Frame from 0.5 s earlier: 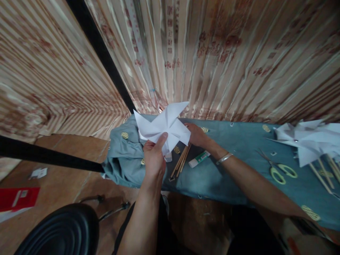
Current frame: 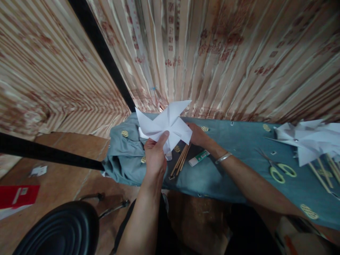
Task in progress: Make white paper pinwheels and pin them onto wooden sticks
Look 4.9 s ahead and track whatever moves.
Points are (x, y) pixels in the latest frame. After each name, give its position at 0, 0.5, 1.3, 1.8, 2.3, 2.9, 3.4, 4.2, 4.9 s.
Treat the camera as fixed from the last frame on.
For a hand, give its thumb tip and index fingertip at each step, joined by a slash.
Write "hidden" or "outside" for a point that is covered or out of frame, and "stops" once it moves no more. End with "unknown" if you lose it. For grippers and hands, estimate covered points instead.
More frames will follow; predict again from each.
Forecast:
white paper pinwheel: (166, 128) (166, 128) (187, 131) (213, 136) (229, 141) (230, 142) (231, 143) (249, 147) (265, 153)
left hand: (173, 131)/(165, 130) (172, 130)/(166, 129) (193, 134)/(184, 131) (220, 139)/(210, 136) (234, 144)/(224, 141) (235, 145)/(225, 141) (236, 147)/(226, 144) (254, 151)/(243, 148) (270, 156)/(261, 154)

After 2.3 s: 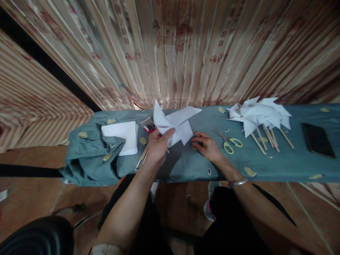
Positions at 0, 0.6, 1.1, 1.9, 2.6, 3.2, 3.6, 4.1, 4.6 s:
white paper pinwheel: (174, 126) (174, 127) (176, 128) (190, 129) (202, 131) (204, 133) (203, 133) (197, 133) (189, 129)
small pushpin: hidden hidden hidden (214, 135) (206, 137) (206, 136) (207, 136) (205, 138) hidden
left hand: (177, 129)/(172, 128) (177, 129)/(173, 128) (178, 131)/(174, 129) (192, 131)/(187, 130) (204, 133)/(200, 133) (206, 135)/(204, 134) (207, 135)/(202, 134) (201, 134)/(195, 132) (192, 130)/(187, 129)
right hand: (193, 143)/(189, 143) (194, 140)/(191, 141) (192, 144)/(192, 145) (213, 137)/(214, 138) (208, 139)/(207, 140) (208, 137)/(208, 137) (209, 137)/(209, 138) (208, 141)/(208, 142) (216, 143)/(218, 143)

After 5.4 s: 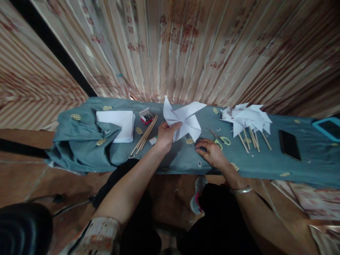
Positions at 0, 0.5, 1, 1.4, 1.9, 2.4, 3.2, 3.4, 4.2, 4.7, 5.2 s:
white paper pinwheel: (183, 122) (185, 123) (186, 123) (196, 127) (203, 127) (205, 128) (202, 131) stops
left hand: (184, 123)/(180, 122) (186, 125)/(183, 124) (186, 125)/(184, 124) (195, 129)/(193, 130) (202, 129)/(200, 130) (205, 130)/(202, 133) (202, 133)/(200, 133) (202, 132)/(199, 130) (200, 132)/(197, 129) (201, 133)/(199, 132) (200, 133)/(199, 132)
right hand: (197, 149)/(194, 148) (195, 149)/(192, 150) (191, 155)/(188, 157) (207, 140)/(204, 140) (207, 135)/(206, 135) (207, 133)/(207, 133) (204, 134)/(204, 133) stops

